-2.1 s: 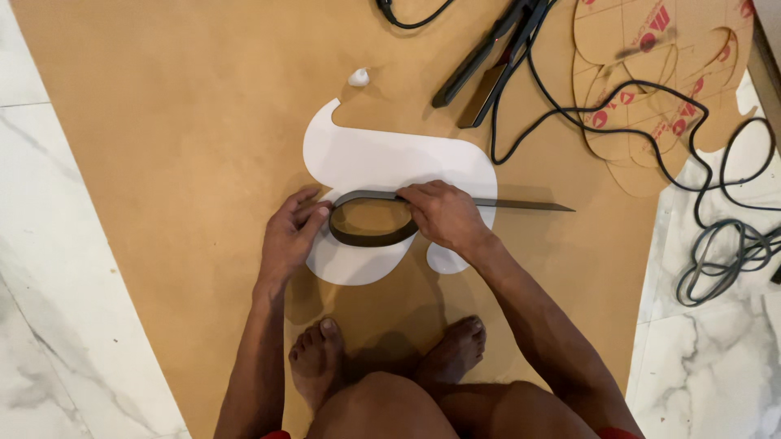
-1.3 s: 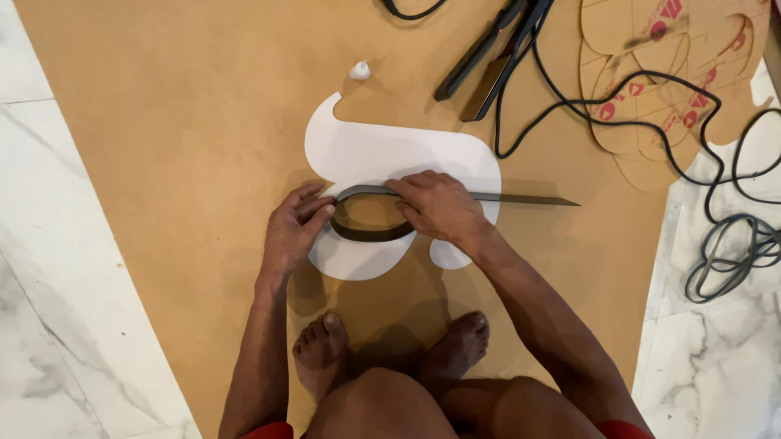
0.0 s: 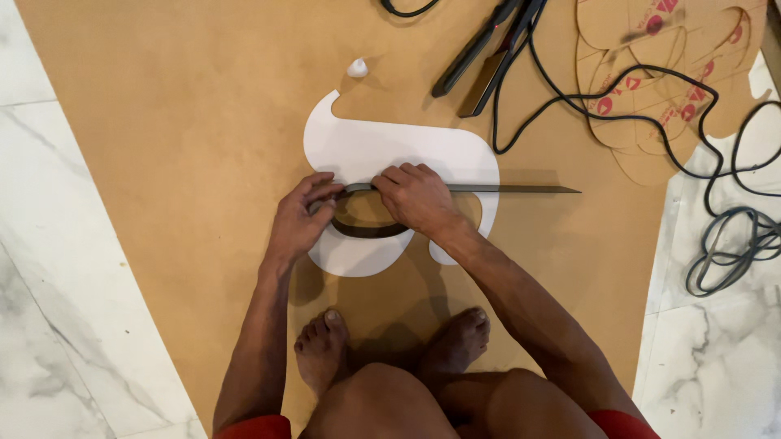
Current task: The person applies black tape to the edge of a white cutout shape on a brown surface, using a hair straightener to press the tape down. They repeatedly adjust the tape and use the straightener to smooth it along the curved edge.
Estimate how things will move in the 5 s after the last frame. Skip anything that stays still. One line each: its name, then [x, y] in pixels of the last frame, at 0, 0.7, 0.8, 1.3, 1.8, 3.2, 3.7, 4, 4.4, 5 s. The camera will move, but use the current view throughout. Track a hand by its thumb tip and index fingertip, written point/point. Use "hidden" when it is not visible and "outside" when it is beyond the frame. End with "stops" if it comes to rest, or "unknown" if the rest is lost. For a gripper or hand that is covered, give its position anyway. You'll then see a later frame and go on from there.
left hand: [335, 207]/[333, 175] [336, 204]/[338, 172] [337, 204]/[338, 172] [344, 212]/[347, 185] [338, 205]/[343, 188] [321, 211]/[333, 186] [326, 208]/[333, 187] [334, 209]/[333, 187] [335, 207]/[332, 185] [352, 197]/[354, 177]

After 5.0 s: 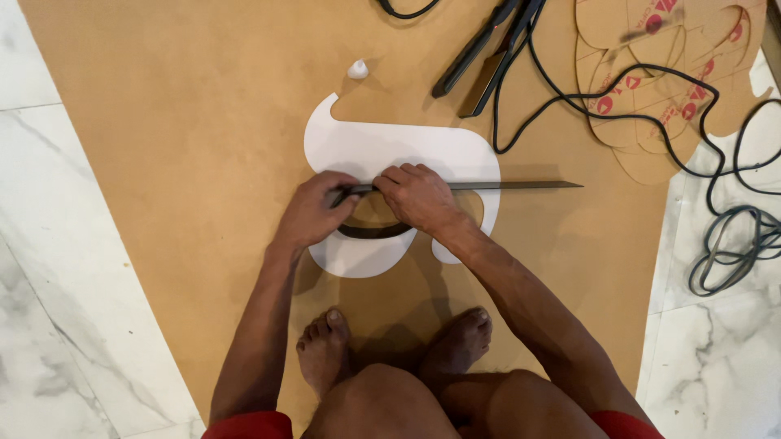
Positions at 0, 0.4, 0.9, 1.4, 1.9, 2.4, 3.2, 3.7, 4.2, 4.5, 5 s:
white letter-shaped cutout: [394, 166] [394, 166] [394, 166] [394, 166] [394, 166] [394, 166] [394, 166] [382, 178] [333, 128] [396, 71] [387, 193]
looped black edging strip: [394, 198] [394, 197] [394, 198] [395, 197] [392, 201] [394, 201] [395, 200] [381, 214] [348, 169] [420, 79] [412, 204]
left hand: [354, 198]/[356, 179] [370, 190]/[371, 183] [371, 190]/[371, 185] [371, 190]/[371, 186] [368, 192]/[369, 183] [334, 216]/[325, 195] [330, 237]/[319, 227] [399, 304]/[400, 303] [403, 233]/[386, 219] [425, 168]/[430, 153] [413, 232]/[410, 231]
right hand: [382, 187]/[381, 185] [384, 186]/[383, 185] [391, 195]/[386, 180] [401, 190]/[395, 187] [399, 191]/[395, 192] [401, 194]/[398, 196] [407, 188]/[413, 197] [394, 200]/[406, 211] [381, 167]/[384, 174] [451, 124]/[454, 124] [429, 218]/[431, 227]

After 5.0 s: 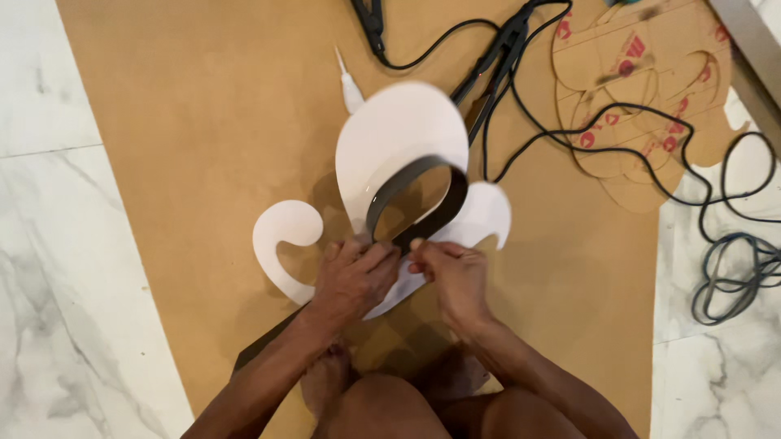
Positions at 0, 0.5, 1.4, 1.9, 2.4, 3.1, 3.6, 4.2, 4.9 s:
white letter-shaped cutout: [378, 219] [355, 229] [343, 203] stops
looped black edging strip: [400, 229] [364, 235] [355, 215] stops
left hand: [399, 254]/[397, 253] [353, 253]/[351, 256] [344, 241]/[361, 230] [349, 238]/[363, 229] [348, 229]/[364, 224] stops
right hand: [417, 242]/[419, 251] [370, 246]/[373, 254] [369, 230]/[364, 228] [414, 224]/[430, 198] [405, 220]/[425, 182] [413, 219]/[414, 192] [406, 224]/[400, 213] [405, 223]/[398, 213] [376, 227]/[370, 221]

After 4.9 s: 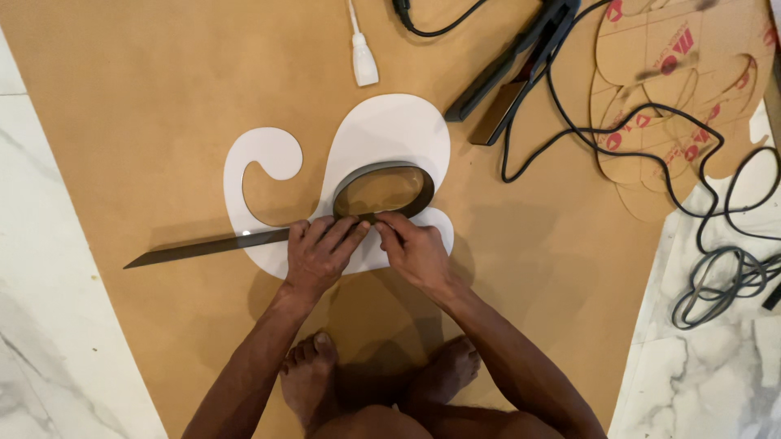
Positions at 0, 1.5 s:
right hand: [381, 226]/[374, 219] [425, 214]/[432, 188]

